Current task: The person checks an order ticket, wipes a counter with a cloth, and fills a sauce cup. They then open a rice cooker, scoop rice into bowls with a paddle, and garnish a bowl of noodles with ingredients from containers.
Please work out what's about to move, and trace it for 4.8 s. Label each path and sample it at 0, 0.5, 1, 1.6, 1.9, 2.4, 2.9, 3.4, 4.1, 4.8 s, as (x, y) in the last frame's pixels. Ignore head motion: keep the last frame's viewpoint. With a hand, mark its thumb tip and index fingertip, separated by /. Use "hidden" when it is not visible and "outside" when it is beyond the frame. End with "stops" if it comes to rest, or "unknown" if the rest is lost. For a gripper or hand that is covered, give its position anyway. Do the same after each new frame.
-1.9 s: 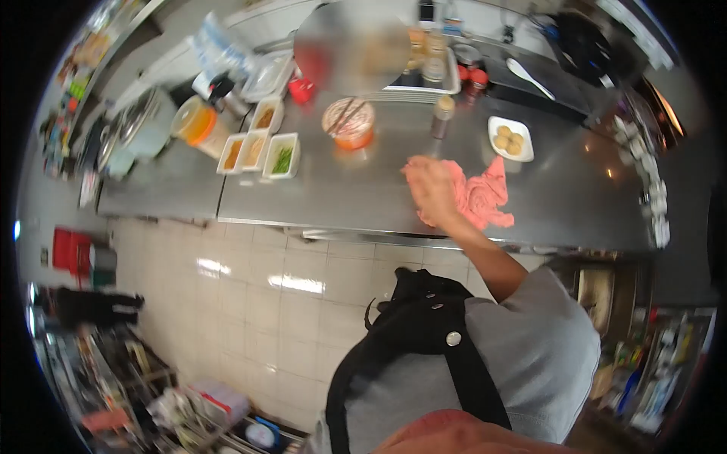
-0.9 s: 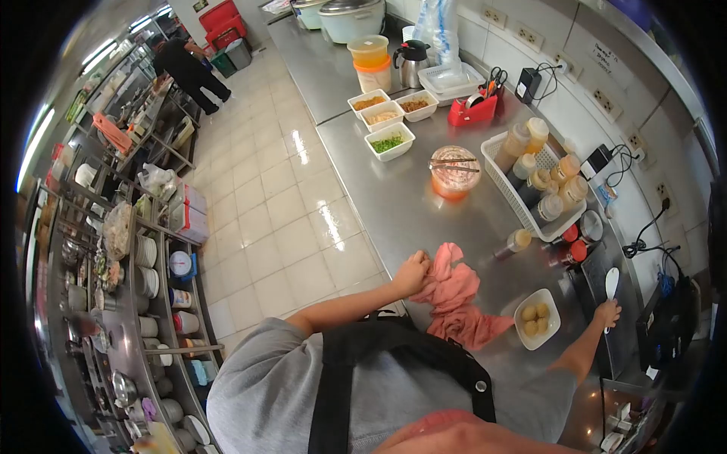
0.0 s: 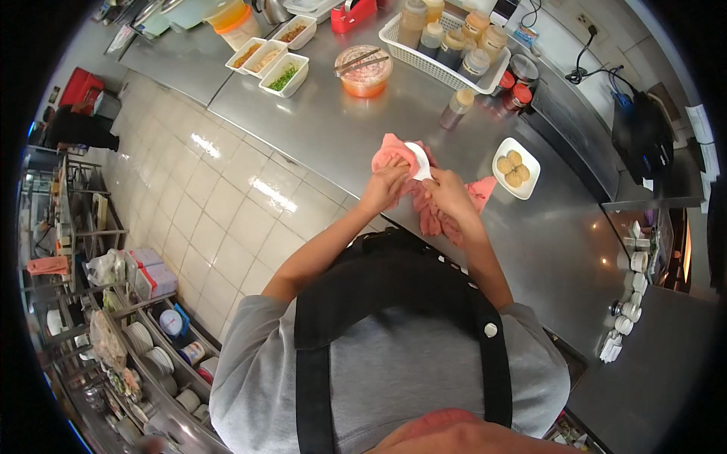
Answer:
white rice paddle: (421, 167) (426, 175) (433, 170) (434, 145) (353, 123) (136, 156) (126, 104) (137, 69) (325, 136) (338, 150)
left hand: (408, 174)/(410, 163) (404, 158)/(406, 150) (391, 147)/(390, 147) (409, 148)/(406, 147) (360, 172)/(357, 155) (184, 205)/(184, 200) (191, 221)/(192, 224) (167, 205)/(169, 208) (198, 117)/(197, 116) (356, 148)/(380, 148)
right hand: (426, 181)/(423, 181) (431, 189)/(428, 183) (437, 186)/(438, 182) (438, 166)/(440, 153) (383, 147)/(381, 130) (182, 163)/(177, 155) (159, 111)/(156, 106) (157, 77)/(162, 72) (334, 154)/(345, 152) (339, 175)/(347, 174)

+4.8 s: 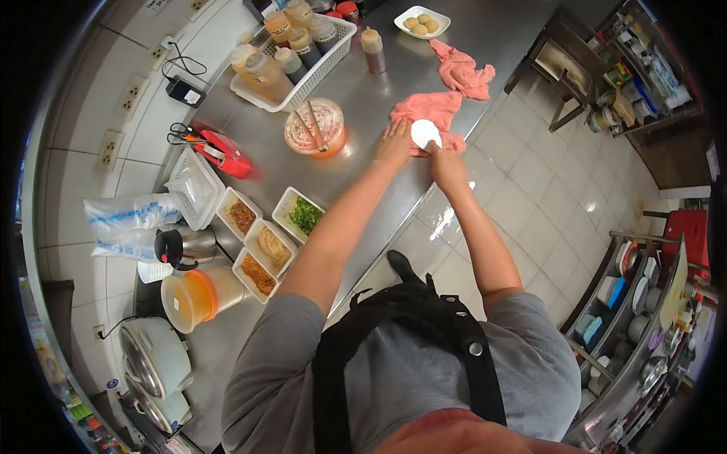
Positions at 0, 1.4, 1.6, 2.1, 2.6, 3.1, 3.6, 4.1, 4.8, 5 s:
pink cloth: (429, 116) (401, 145) stops
white rice paddle: (428, 137) (170, 346) (133, 291) (131, 264) (147, 335) (201, 414) (127, 371) (115, 394) (130, 402) (129, 402)
small white bowl: hidden (141, 283) (141, 283) (144, 274) (159, 345) (205, 419) (202, 413) (197, 415) stops
small white bowl: hidden hidden hidden hidden (170, 317) (223, 398) (210, 399) stops
steel rice cooker lid: (140, 360) (140, 360) (140, 360) (140, 360) (140, 360) (140, 360) (141, 363) (131, 391) (141, 400) (142, 404)
left hand: (406, 144)/(408, 121) (268, 431)/(253, 431) (249, 429)/(235, 428) (240, 429)/(229, 426) (228, 437)/(217, 434) (224, 425)/(208, 420) (215, 415)/(211, 416) (209, 418)/(206, 419) stops
right hand: (438, 158)/(435, 151) (184, 363)/(186, 345) (152, 313)/(147, 287) (147, 281)/(141, 257) (168, 347)/(155, 336) (215, 421)/(203, 411) (128, 369)/(126, 369) (120, 393)/(115, 393) (134, 401)/(130, 398) (132, 401)/(127, 400)

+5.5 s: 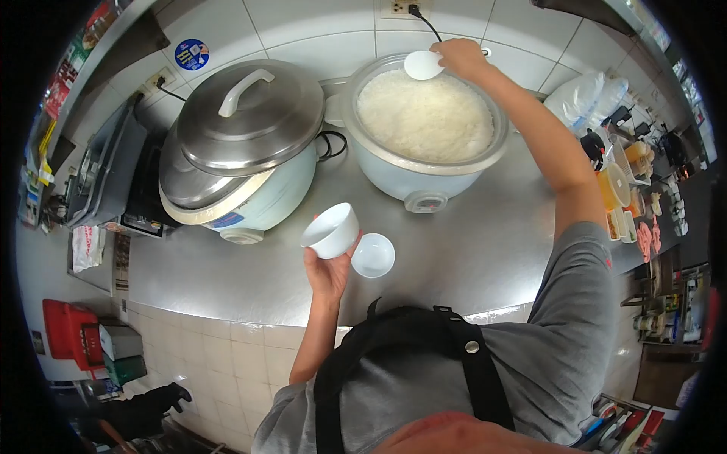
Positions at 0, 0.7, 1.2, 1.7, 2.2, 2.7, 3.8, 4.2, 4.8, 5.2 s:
white rice paddle: (432, 62) (417, 95) (433, 119) (423, 78) (403, 78) (441, 112) (436, 127) (443, 133) (453, 72) (465, 76)
small white bowl: (332, 230) (344, 243) (350, 244) (342, 257) (346, 260) (355, 258) (374, 241) (388, 190) (439, 98) (425, 111)
left hand: (311, 248)/(318, 215) (302, 255)/(341, 221) (309, 254)/(343, 223) (300, 269)/(333, 234) (306, 271)/(337, 237) (317, 268)/(346, 235) (331, 245)/(357, 223) (333, 179)/(367, 166) (392, 80)/(432, 83) (371, 93)/(418, 83)
right hand: (436, 59)/(439, 54) (431, 104)/(425, 100) (438, 128)/(422, 120) (432, 80)/(423, 74) (420, 76)/(412, 77) (443, 118)/(432, 116) (452, 132)/(440, 131) (445, 139)/(436, 135) (469, 81)/(463, 69) (494, 83)/(480, 66)

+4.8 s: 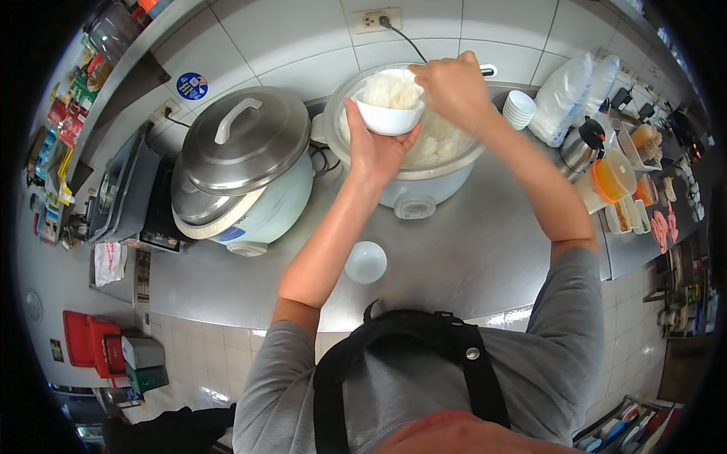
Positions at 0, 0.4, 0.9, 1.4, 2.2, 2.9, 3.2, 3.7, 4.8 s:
white rice paddle: (407, 77) (400, 80) (374, 105) (413, 90) (423, 144) (409, 94) (406, 80) (377, 109) (381, 133)
small white bowl: (390, 106) (374, 120) (367, 132) (335, 183) (338, 186) (388, 122) (387, 124) (368, 125) (362, 143)
left hand: (345, 97)/(390, 91) (325, 112)/(373, 94) (316, 123)/(365, 106) (291, 184)/(335, 162) (293, 185)/(332, 166) (341, 111)/(390, 103) (342, 115)/(391, 103) (322, 119)/(375, 104) (317, 135)/(368, 118)
right hand: (424, 83)/(417, 73) (431, 81)/(413, 67) (398, 100)/(382, 94) (423, 85)/(421, 89) (429, 143)/(424, 145) (423, 93)/(417, 87) (424, 77)/(421, 69) (416, 136)/(390, 118) (416, 140)/(396, 127)

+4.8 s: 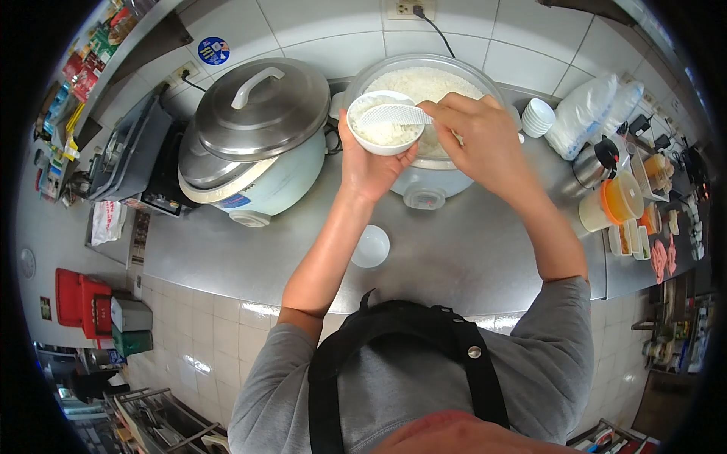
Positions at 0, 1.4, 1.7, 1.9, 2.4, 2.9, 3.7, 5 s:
white rice paddle: (409, 115) (439, 80) (417, 65) (409, 73) (413, 94) (442, 120) (454, 75) (465, 85)
small white bowl: (385, 124) (354, 158) (339, 161) (333, 163) (346, 158) (357, 142) (440, 101) (417, 93)
left hand: (341, 110)/(394, 100) (309, 152)/(354, 135) (295, 157)/(337, 139) (292, 161)/(332, 142) (302, 152)/(346, 137) (313, 130)/(359, 121) (405, 85)/(445, 84) (382, 81)/(417, 72)
right hand: (443, 127)/(424, 111) (456, 80)/(445, 73) (427, 60)/(426, 63) (421, 72)/(420, 75) (431, 98)/(419, 96) (449, 120)/(446, 118) (480, 96)/(466, 81) (473, 114)/(472, 86)

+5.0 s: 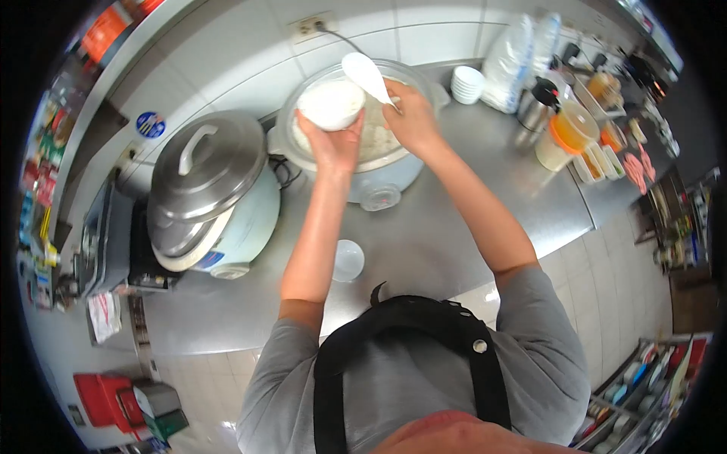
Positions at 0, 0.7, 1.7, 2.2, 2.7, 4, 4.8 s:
white rice paddle: (371, 82) (342, 85) (345, 103) (343, 65) (347, 124) (345, 110) (336, 89)
small white bowl: (332, 106) (331, 110) (329, 116) (305, 136) (265, 185) (327, 125) (327, 116)
left hand: (297, 107)/(326, 86) (292, 106)/(329, 90) (288, 112)/(329, 94) (268, 138)/(305, 118) (230, 197)/(258, 169) (288, 124)/(321, 109) (288, 112)/(322, 98)
right hand: (387, 105)/(379, 80) (377, 90)/(355, 80) (391, 105)/(358, 100) (369, 73)/(350, 64) (361, 117)/(355, 117) (368, 122)/(352, 104) (364, 91)/(342, 83)

